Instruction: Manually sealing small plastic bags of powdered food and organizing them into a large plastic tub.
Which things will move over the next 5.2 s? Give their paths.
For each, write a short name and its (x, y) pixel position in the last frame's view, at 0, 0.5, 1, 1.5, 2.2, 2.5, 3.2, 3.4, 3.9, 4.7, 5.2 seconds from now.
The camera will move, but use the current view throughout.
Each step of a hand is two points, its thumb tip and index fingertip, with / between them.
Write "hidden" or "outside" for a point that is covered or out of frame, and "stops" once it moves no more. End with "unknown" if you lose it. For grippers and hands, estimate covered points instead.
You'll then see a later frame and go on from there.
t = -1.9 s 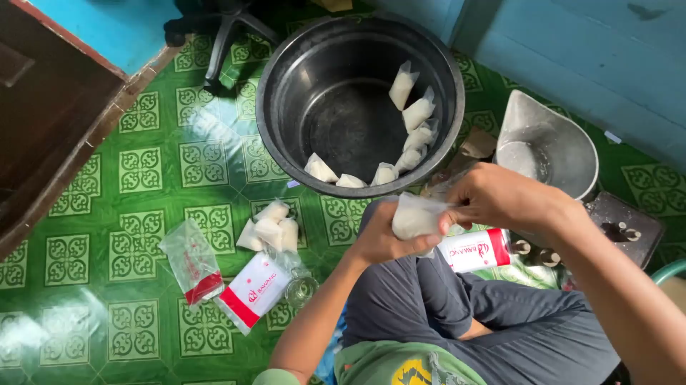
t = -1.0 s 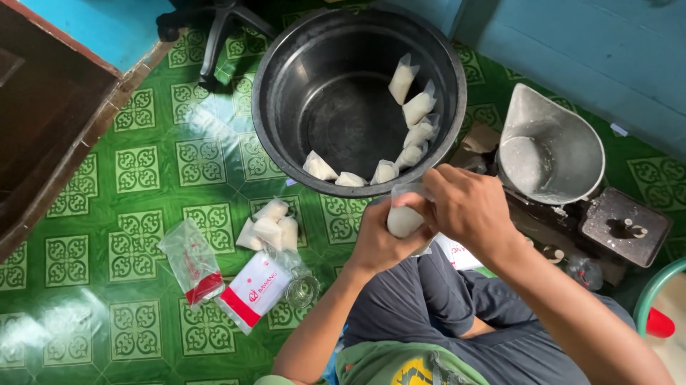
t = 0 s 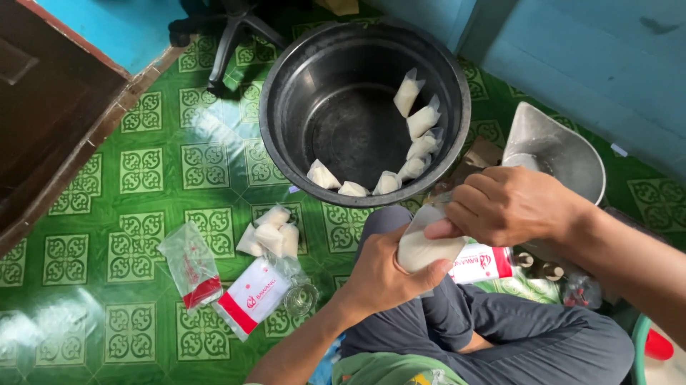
small clear plastic bag of white powder: (424, 247) (428, 209) (425, 204) (442, 212) (454, 228) (458, 233) (469, 231) (468, 230) (455, 232) (441, 231) (433, 236)
left hand: (444, 271)/(436, 238) (452, 225)/(439, 196) (462, 222)/(432, 187) (446, 258)/(424, 180) (431, 210)/(424, 166) (450, 216)/(443, 184) (314, 212)/(331, 224) (394, 244)/(372, 219) (401, 248)/(416, 188) (462, 261)/(450, 216) (453, 257)/(452, 226)
right hand: (429, 221)/(473, 213) (497, 191)/(468, 165) (451, 226)/(418, 206) (443, 224)/(412, 211) (440, 232)/(407, 225) (444, 239)/(409, 235) (453, 229)/(419, 249) (451, 230)/(417, 250) (432, 234)/(408, 239) (498, 244)/(478, 199) (470, 228)/(474, 223)

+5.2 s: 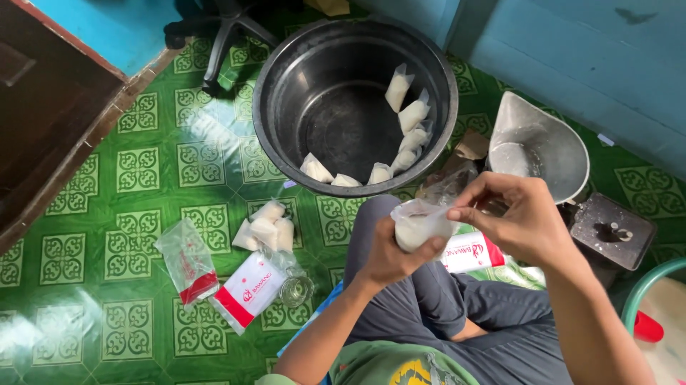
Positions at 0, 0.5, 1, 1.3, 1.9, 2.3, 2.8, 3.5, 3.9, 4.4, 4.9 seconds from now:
small clear plastic bag of white powder: (419, 227) (412, 231) (419, 244) (426, 252) (410, 220) (395, 217) (396, 204) (394, 203) (408, 209) (401, 207) (406, 207)
left hand: (439, 246)/(438, 217) (442, 245)/(430, 232) (443, 257)/(427, 248) (440, 273)/(432, 252) (422, 238)/(407, 223) (420, 231)/(406, 205) (383, 204)/(386, 202) (391, 196)/(387, 175) (394, 211)/(397, 179) (395, 207)/(377, 189) (388, 193)/(385, 194)
right hand: (453, 217)/(457, 212) (406, 223)/(428, 199) (415, 204)/(450, 214) (430, 214)/(473, 215) (435, 214)/(426, 184) (409, 207)/(407, 205) (407, 195)/(409, 197) (409, 194)/(411, 195) (407, 198)/(408, 200) (408, 203)/(411, 199) (419, 207)/(424, 201)

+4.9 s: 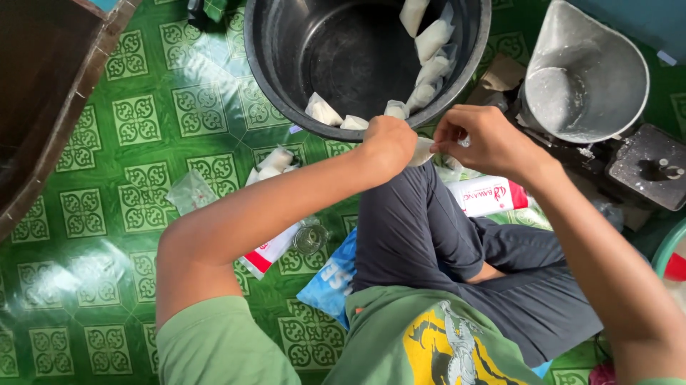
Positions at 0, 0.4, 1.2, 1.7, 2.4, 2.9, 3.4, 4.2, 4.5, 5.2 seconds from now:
small clear plastic bag of white powder: (422, 151) (424, 157) (420, 172) (416, 178) (422, 199) (428, 198) (417, 170) (415, 184) (416, 198) (420, 199)
left hand: (401, 135)/(398, 137) (404, 146)/(404, 161) (404, 147)/(397, 162) (402, 158)/(391, 169) (398, 180)/(398, 191) (402, 181)/(409, 183) (384, 153)/(389, 159) (391, 192)/(390, 192) (408, 190)/(394, 203) (411, 186)/(413, 212)
right hand: (438, 150)/(444, 143) (423, 169)/(435, 135) (437, 158)/(454, 169) (426, 165)/(443, 169) (431, 188)/(443, 188) (445, 184)/(454, 188) (443, 158)/(451, 166) (444, 184)/(451, 185) (431, 194)/(448, 204) (428, 182)/(446, 201)

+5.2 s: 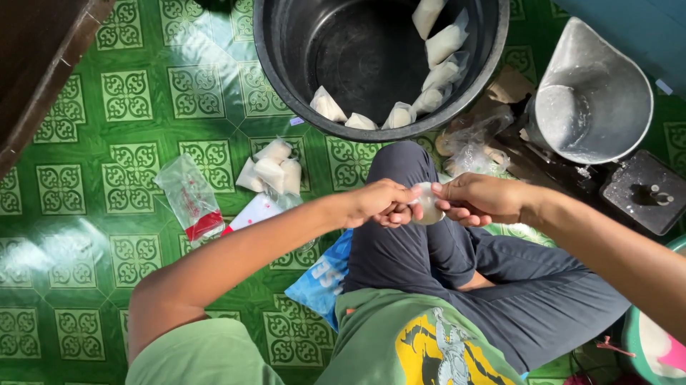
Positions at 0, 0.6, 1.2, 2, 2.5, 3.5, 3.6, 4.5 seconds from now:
small clear plastic bag of white powder: (426, 203) (416, 190) (444, 160) outside (598, 317) (500, 217) (491, 215) (498, 193)
left hand: (418, 190)/(418, 216) (414, 192)/(423, 213) (424, 158)/(419, 168) (654, 289)/(623, 282) (589, 275)/(538, 273) (484, 208)/(462, 213) (489, 203)/(468, 213) (488, 192)/(475, 214)
right hand: (435, 187)/(452, 207) (435, 187)/(429, 206) (450, 173)/(441, 177) (542, 155)/(526, 152) (606, 260)/(605, 255) (551, 193)/(554, 201) (554, 183)/(547, 205) (518, 179)/(533, 206)

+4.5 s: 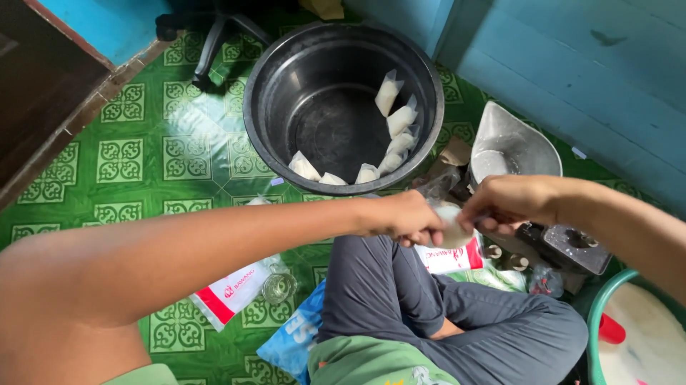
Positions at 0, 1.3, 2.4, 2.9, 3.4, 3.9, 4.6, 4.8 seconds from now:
small clear plastic bag of white powder: (449, 226) (474, 255) (374, 206) (370, 203) (368, 203) (373, 205) stops
left hand: (442, 227)/(433, 246) (452, 223)/(425, 225) (365, 199)/(373, 209) (368, 203)/(370, 201) (365, 193)/(353, 174) (374, 193)/(376, 195) (372, 197)/(367, 199) (373, 198)/(367, 203)
right hand: (462, 214)/(476, 234) (483, 203)/(474, 194) (393, 198)/(393, 212) (378, 206)/(380, 205) (378, 198)/(387, 179) (376, 196)/(376, 194) stops

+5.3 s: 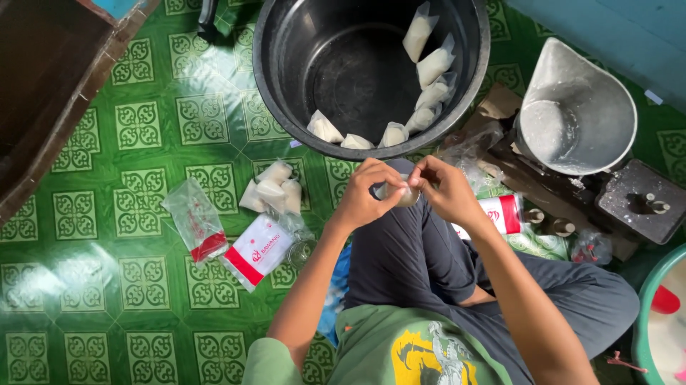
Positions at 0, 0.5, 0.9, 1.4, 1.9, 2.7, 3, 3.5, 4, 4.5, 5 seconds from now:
right hand: (410, 181)/(413, 180) (412, 192)/(413, 183) (411, 192)/(413, 190) (405, 195)/(409, 196) (405, 196)/(412, 200) (409, 191)/(407, 194) (413, 182)/(409, 185) (421, 186)/(421, 192) (413, 186)/(408, 182) (408, 187)/(412, 187) (410, 185)/(410, 189)

